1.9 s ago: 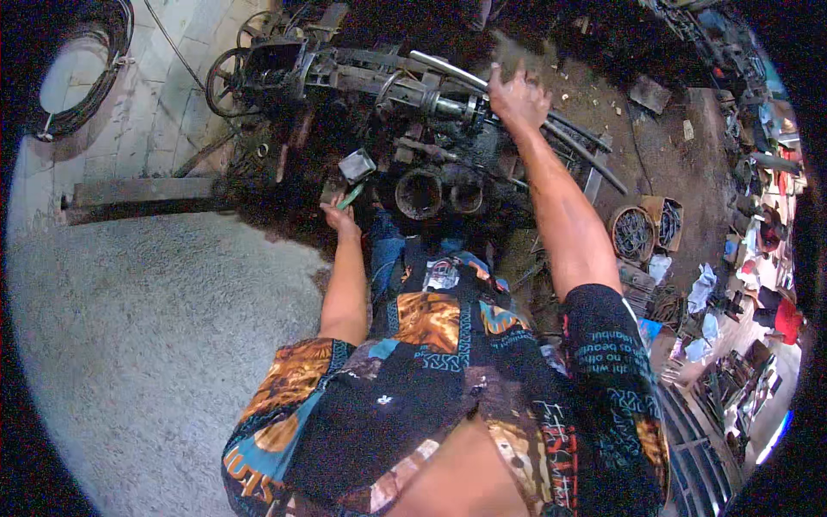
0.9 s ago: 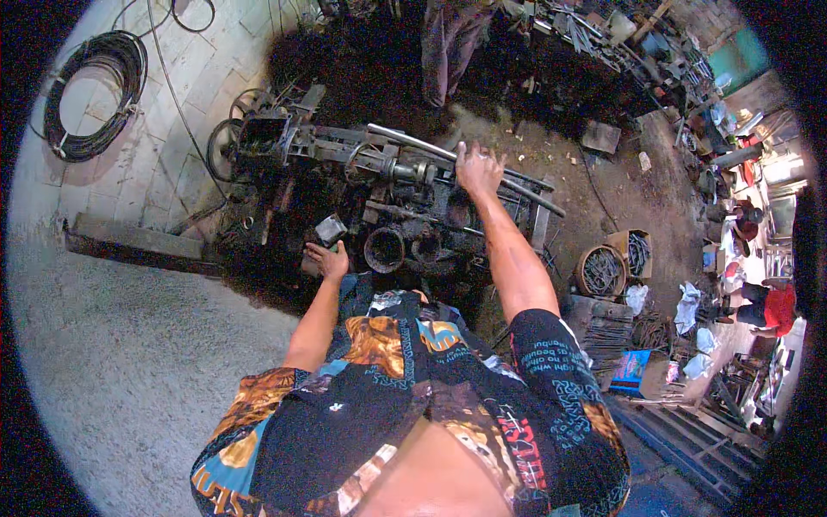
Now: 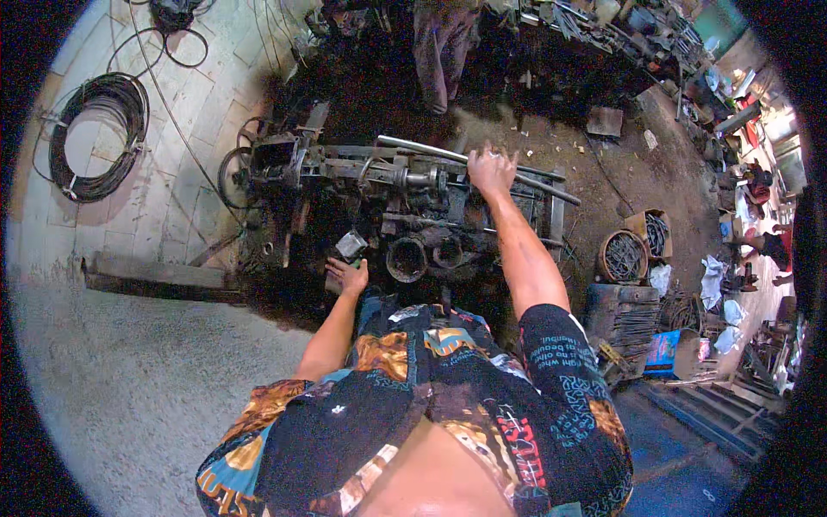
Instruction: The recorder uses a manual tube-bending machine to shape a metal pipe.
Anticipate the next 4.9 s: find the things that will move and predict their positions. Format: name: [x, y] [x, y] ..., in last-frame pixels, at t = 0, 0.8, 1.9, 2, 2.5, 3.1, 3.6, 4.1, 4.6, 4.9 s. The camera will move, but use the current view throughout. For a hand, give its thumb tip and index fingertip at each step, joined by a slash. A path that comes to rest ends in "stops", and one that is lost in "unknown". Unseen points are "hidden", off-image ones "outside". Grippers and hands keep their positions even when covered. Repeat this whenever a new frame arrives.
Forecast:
right hand: [474, 151]/[489, 140] [486, 157]/[490, 149] [491, 152]/[499, 151] [491, 152]/[499, 151] [491, 154]/[499, 153] [493, 153]/[501, 157] [496, 154]/[504, 159] stops

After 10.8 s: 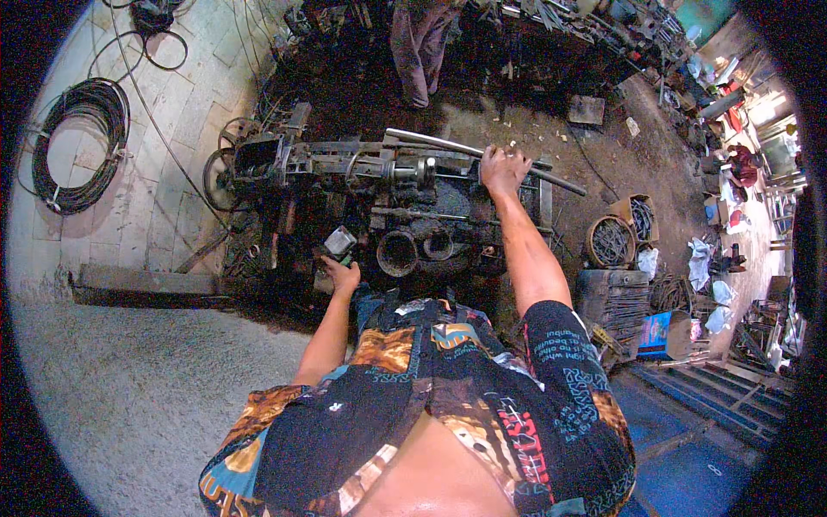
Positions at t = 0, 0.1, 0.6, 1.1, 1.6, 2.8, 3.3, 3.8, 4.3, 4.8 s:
long silver metal pipe: [488, 155] [488, 155] [489, 156] [491, 155] [493, 156] [494, 157] [499, 156] [505, 159] [504, 166] [500, 168]
small green-handled tool: [346, 260] [347, 260] [347, 259] [346, 259] [347, 259] [347, 259] [346, 259] [345, 272] [348, 283] [349, 275]
left hand: [356, 265]/[320, 258] [355, 263]/[320, 257] [356, 264]/[320, 257] [356, 263]/[318, 256] [356, 262]/[319, 256] [356, 264]/[320, 257] [352, 265]/[325, 258] [355, 289]/[335, 279] [358, 300]/[341, 294] [365, 291]/[357, 289]
right hand: [491, 148]/[498, 153] [491, 149]/[498, 153] [491, 152]/[499, 156] [493, 151]/[500, 158] [494, 150]/[501, 156] [493, 152]/[503, 153] [504, 152]/[511, 158] [525, 159]/[536, 166] [527, 163]/[543, 172] [530, 165]/[538, 168]

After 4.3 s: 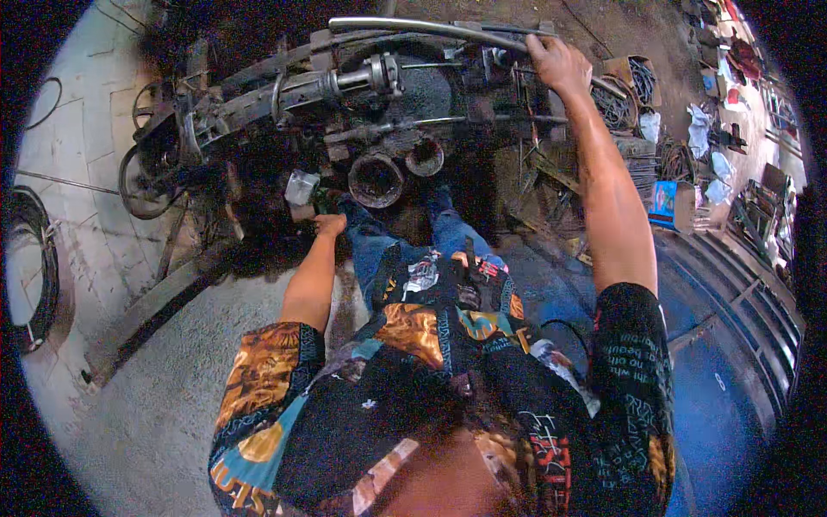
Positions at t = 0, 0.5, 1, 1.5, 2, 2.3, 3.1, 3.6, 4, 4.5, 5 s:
long silver metal pipe: [491, 40] [486, 45] [481, 37] [469, 30] [462, 24] [458, 24] [457, 37] [453, 52] [463, 58] [461, 58] outside
left hand: [342, 217]/[322, 216] [347, 207]/[338, 207] [334, 206]/[327, 209] [340, 254]/[346, 261] [338, 246]/[344, 249] [311, 218]/[309, 219] [370, 40]/[340, 27] [390, 57]/[342, 51] [397, 68]/[342, 66] [421, 138]/[403, 158] [291, 178]/[307, 172]
right hand: [527, 38]/[545, 45] [532, 41]/[540, 41] [512, 32]/[526, 36] [512, 33]/[524, 39] [550, 45]/[560, 47] [554, 44]/[562, 49] [585, 63]/[578, 60] [580, 76]/[575, 79] [587, 64]/[579, 65] outside outside

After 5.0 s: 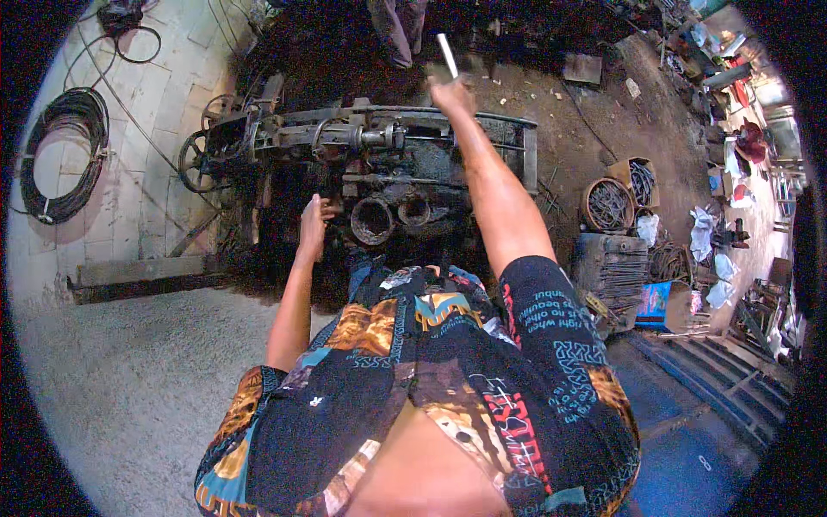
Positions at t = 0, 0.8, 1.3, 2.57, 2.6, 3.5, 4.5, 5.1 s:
long silver metal pipe: [457, 85] [461, 118] [478, 117] [472, 119] [473, 119] [496, 120] [479, 126] [479, 126]
thin dark metal rod: hidden hidden hidden [470, 144] [470, 144] [481, 150] [587, 154] [515, 160]
left hand: [317, 196]/[331, 201] [299, 219]/[313, 221] [309, 212]/[323, 216] [416, 149]/[407, 140] [419, 153]/[410, 145] [444, 165]/[428, 161] [327, 230]/[315, 227] [321, 246]/[309, 240]
right hand: [433, 80]/[462, 81] [451, 108]/[473, 119] [484, 130]/[481, 117] [451, 151]/[480, 116] [452, 152]/[477, 115] [511, 157]/[513, 153] [593, 150]/[589, 153] [536, 172]/[536, 168]

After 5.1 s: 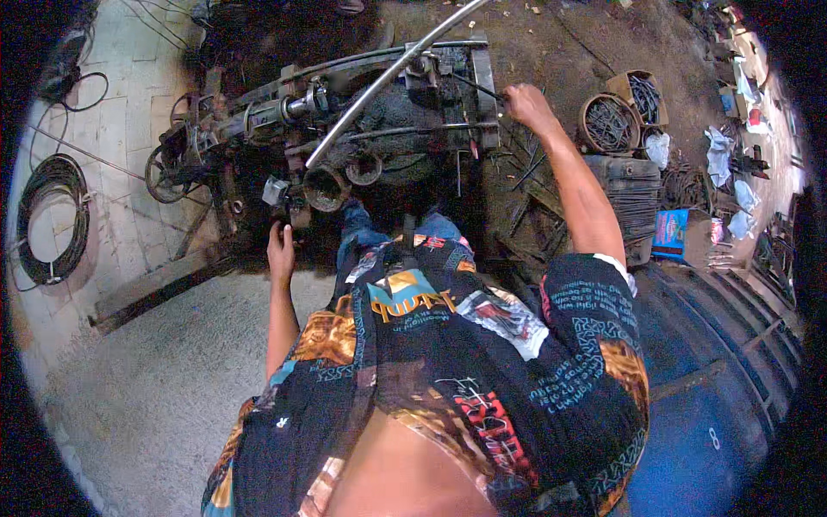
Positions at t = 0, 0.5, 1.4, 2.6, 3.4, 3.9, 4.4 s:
thin dark metal rod: [483, 89] [469, 87] [461, 71] [456, 74] [460, 72] [457, 74] [453, 77]
left hand: [287, 226]/[278, 221] [281, 231]/[270, 227] [290, 249]/[279, 245] [295, 246]/[284, 243] [295, 247]/[286, 245] [296, 247]/[288, 242] [300, 242]/[291, 237]
right hand: [508, 100]/[508, 95] [493, 91]/[492, 90] [475, 85]/[462, 72] [461, 100]/[448, 71] [470, 85]/[458, 73] [465, 83]/[454, 74] [481, 18]/outside

